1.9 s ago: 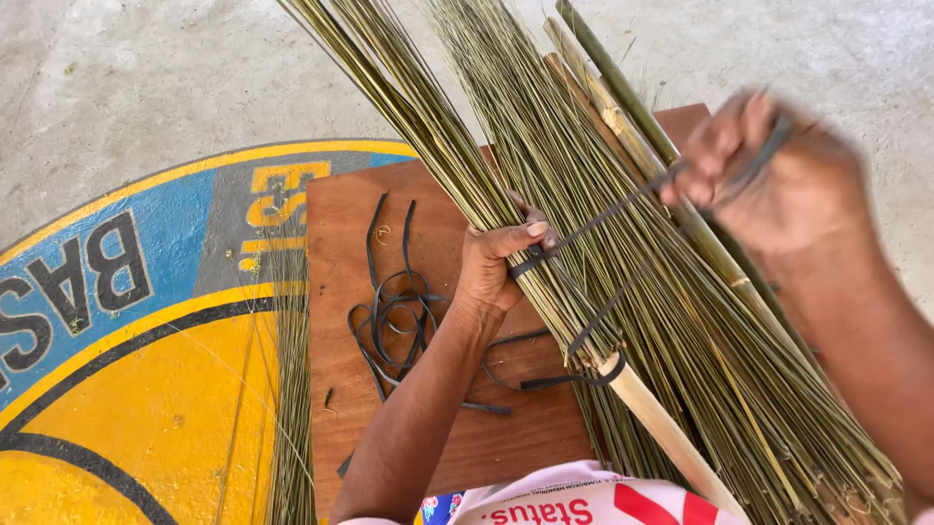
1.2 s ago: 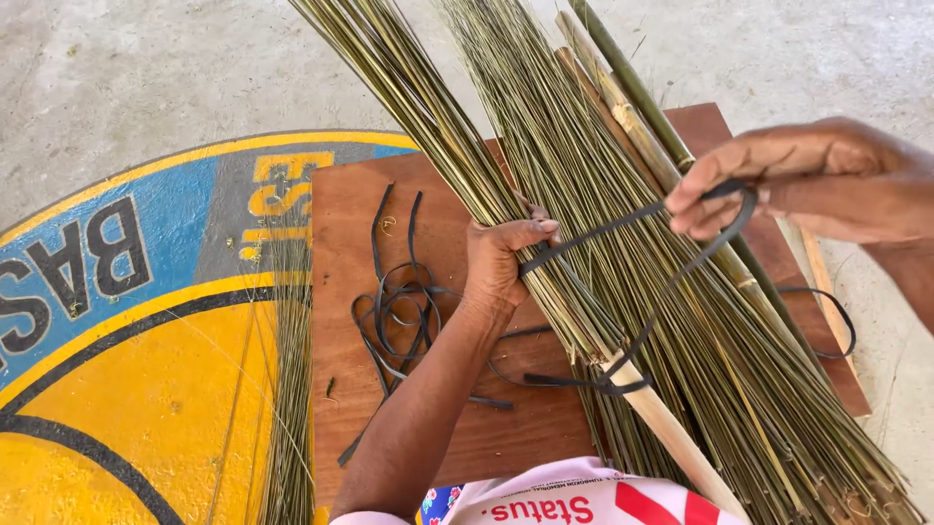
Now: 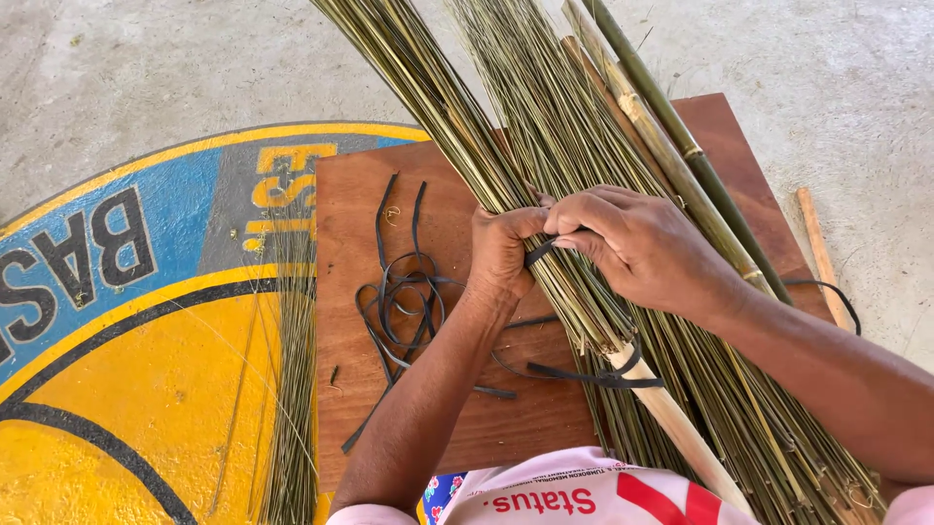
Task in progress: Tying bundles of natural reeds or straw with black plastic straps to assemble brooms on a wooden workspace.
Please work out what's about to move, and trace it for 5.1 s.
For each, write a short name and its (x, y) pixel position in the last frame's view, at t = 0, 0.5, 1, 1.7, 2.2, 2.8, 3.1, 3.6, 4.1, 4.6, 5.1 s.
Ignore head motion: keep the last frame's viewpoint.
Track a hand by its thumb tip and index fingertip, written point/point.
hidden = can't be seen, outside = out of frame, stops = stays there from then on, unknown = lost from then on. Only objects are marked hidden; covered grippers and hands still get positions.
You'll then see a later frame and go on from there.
reed broom bundle with wooden handle: (501, 195) (501, 197) (501, 200) (501, 199) (502, 200) (520, 200) (520, 201) (523, 200) (523, 203) (540, 203) (552, 210)
black binding strap: (543, 249) (544, 252) (544, 262) (546, 255) (551, 266) (566, 272) (565, 269) (572, 271) (573, 271) (586, 279) (595, 289)
left hand: (550, 220)/(542, 198) (551, 218)/(545, 207) (556, 217)/(551, 206) (547, 227)/(547, 211) (557, 220)/(537, 195) (571, 232)/(562, 197) (573, 223)/(552, 197) (579, 220)/(569, 206) (577, 221)/(563, 199) (597, 224)/(576, 201) (615, 238)/(599, 200)
right hand: (562, 244)/(558, 228) (564, 253)/(562, 229) (565, 255)/(558, 242) (549, 241)/(557, 230) (584, 253)/(585, 263) (593, 237)/(546, 217) (575, 257)/(551, 234) (569, 292)/(553, 289) (580, 318)/(569, 284) (589, 273)/(580, 225) (564, 243)/(564, 207)

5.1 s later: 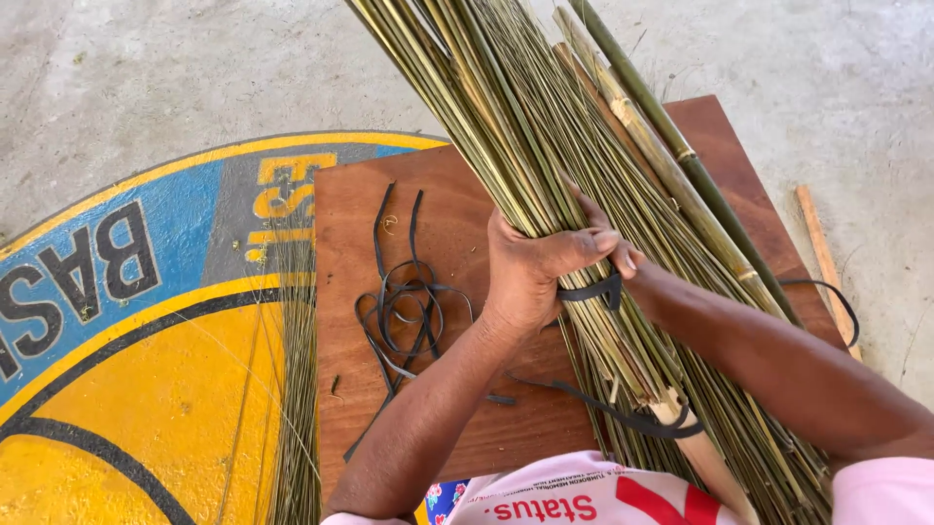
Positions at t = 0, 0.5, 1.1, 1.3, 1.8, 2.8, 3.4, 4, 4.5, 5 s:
reed broom bundle with wooden handle: (544, 211) (546, 213) (543, 200) (547, 197) (552, 203) (543, 211) (546, 216) (563, 208) (560, 192) (582, 146)
black binding strap: (593, 289) (584, 288) (587, 272) (588, 268) (591, 276) (584, 278) (566, 285) (569, 281) (565, 261) (561, 201)
left hand: (607, 238)/(590, 201) (592, 241)/(585, 209) (603, 216)/(587, 199) (603, 212)/(591, 198) (602, 224)/(589, 205) (599, 229)/(581, 198) (505, 333)/(509, 329) (472, 375)/(469, 356) (479, 245)/(474, 233) (400, 176)/(407, 179)
right hand: (560, 243)/(561, 207) (564, 235)/(554, 248) (646, 272)/(618, 256) (612, 309)/(623, 290) (580, 302)/(555, 287) (574, 321)/(549, 246) (569, 320)/(568, 299) (588, 322)/(583, 302) (582, 313)/(572, 290) (589, 253)/(583, 238)

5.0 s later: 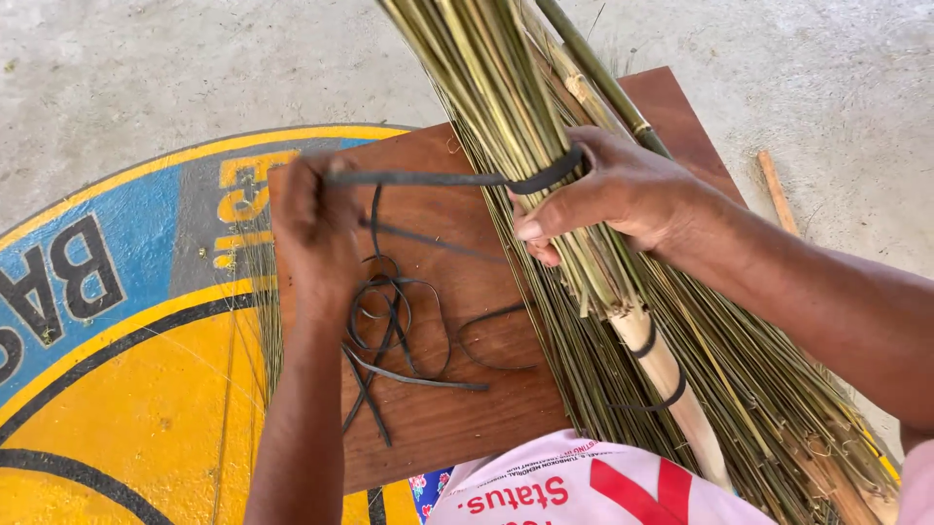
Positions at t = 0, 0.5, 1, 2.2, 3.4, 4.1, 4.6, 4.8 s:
reed broom bundle with wooden handle: (520, 124) (522, 107) (498, 136) (442, 191) (428, 197) (453, 216) (451, 218) (458, 222)
black binding strap: (514, 182) (511, 171) (474, 212) (491, 225) (498, 259) (506, 255) (502, 258) (508, 263)
left hand: (347, 169)/(354, 171) (443, 309)/(442, 298) (37, 447)/(26, 438) (506, 301)/(511, 284) (506, 207)/(493, 195) (597, 5)/(582, 9) (456, 278)/(468, 258) (484, 273)/(500, 262)
right hand: (534, 232)/(531, 217) (534, 215)/(524, 201) (518, 235)/(520, 224) (483, 272)/(485, 235) (478, 287)/(502, 191) (476, 283)/(503, 254) (484, 281)/(485, 257) (487, 289)/(487, 259)

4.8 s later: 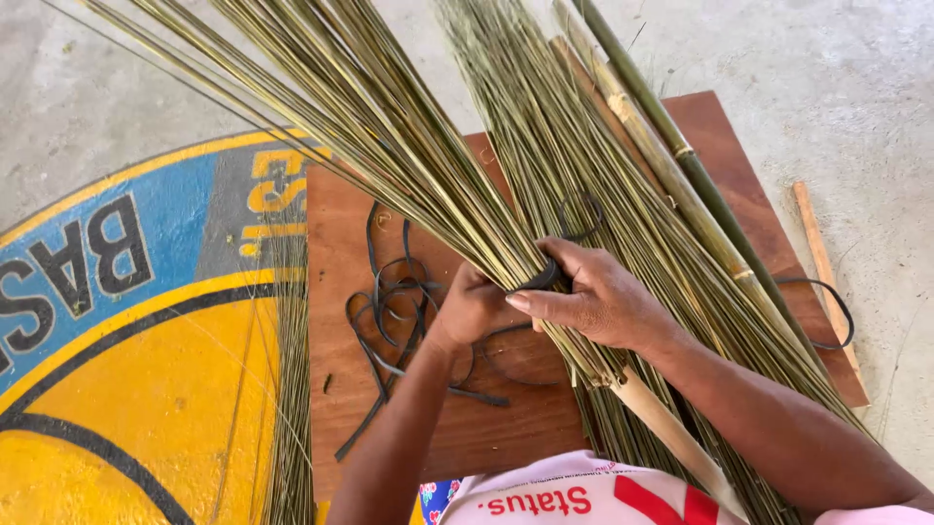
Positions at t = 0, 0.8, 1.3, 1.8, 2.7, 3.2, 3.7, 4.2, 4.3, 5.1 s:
reed broom bundle with wooden handle: (496, 233) (494, 239) (500, 242) (494, 232) (483, 238) (482, 241) (494, 249) (499, 245) (500, 244) (485, 218)
left hand: (515, 285)/(532, 274) (540, 294)/(525, 284) (520, 312)/(509, 313) (525, 353)/(508, 364) (569, 203)/(572, 193) (573, 193)/(564, 179) unknown
right hand: (522, 303)/(521, 272) (538, 356)/(529, 241) (544, 344)/(525, 294) (541, 333)/(539, 283) (530, 334)/(555, 279) (530, 332)/(544, 253) (535, 334)/(543, 277) (544, 334)/(538, 279) (541, 338)/(537, 287) (540, 330)/(557, 280)

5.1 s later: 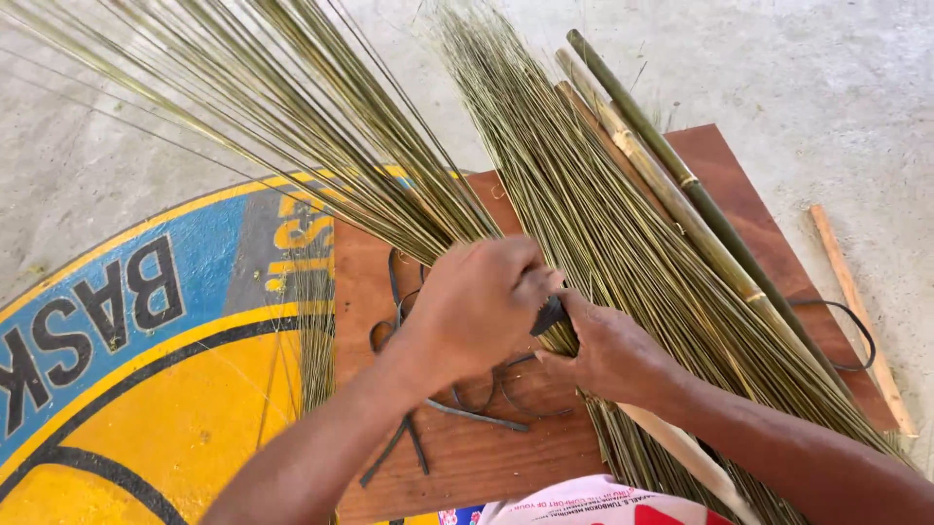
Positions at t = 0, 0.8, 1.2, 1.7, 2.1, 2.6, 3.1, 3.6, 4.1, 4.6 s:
reed broom bundle with wooden handle: (485, 251) (497, 278) (494, 278) (506, 263) (511, 266) (478, 256) (500, 290) (500, 309) (505, 285) (510, 281)
black binding strap: (547, 314) (541, 320) (537, 315) (550, 304) (549, 309) (549, 324) (548, 335) (545, 341) (546, 326) (550, 324)
left hand: (555, 275)/(528, 290) (550, 281)/(545, 264) (590, 101)/(583, 84) (512, 319)/(522, 301) (471, 342)/(463, 342) (558, 322)/(547, 324) (571, 286)/(577, 273) (648, 221)/(641, 206) (504, 352)/(517, 337) (454, 377)/(447, 387)
right hand: (541, 358)/(555, 309) (540, 367)/(547, 277) (538, 361)/(542, 285) (550, 352)/(552, 280) (550, 353)/(554, 299) (534, 370)/(539, 305) (542, 374)/(570, 301) (542, 387)/(546, 304) (548, 371)/(546, 296) (550, 367)/(553, 311)

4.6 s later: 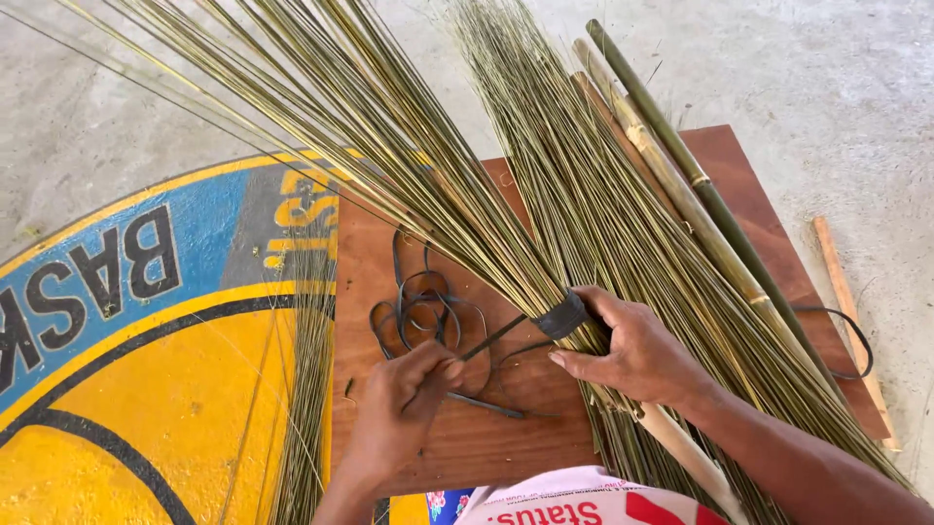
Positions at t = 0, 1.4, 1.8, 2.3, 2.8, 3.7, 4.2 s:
reed broom bundle with wooden handle: (520, 271) (512, 278) (511, 276) (533, 254) (536, 253) (525, 252) (506, 259)
black binding strap: (559, 316) (553, 324) (555, 322) (570, 300) (573, 298) (567, 295) (565, 318)
left hand: (459, 364)/(451, 374) (606, 242)/(602, 248) (595, 251)/(598, 253) (521, 343)/(517, 321) (481, 355)/(474, 357) (539, 506)/(529, 494) (671, 219)/(668, 245)
right hand: (555, 360)/(561, 304) (553, 368)/(581, 296) (554, 367)/(572, 286) (573, 343)/(571, 283) (570, 341)/(574, 292) (566, 305)/(572, 304) (543, 315)/(551, 302)

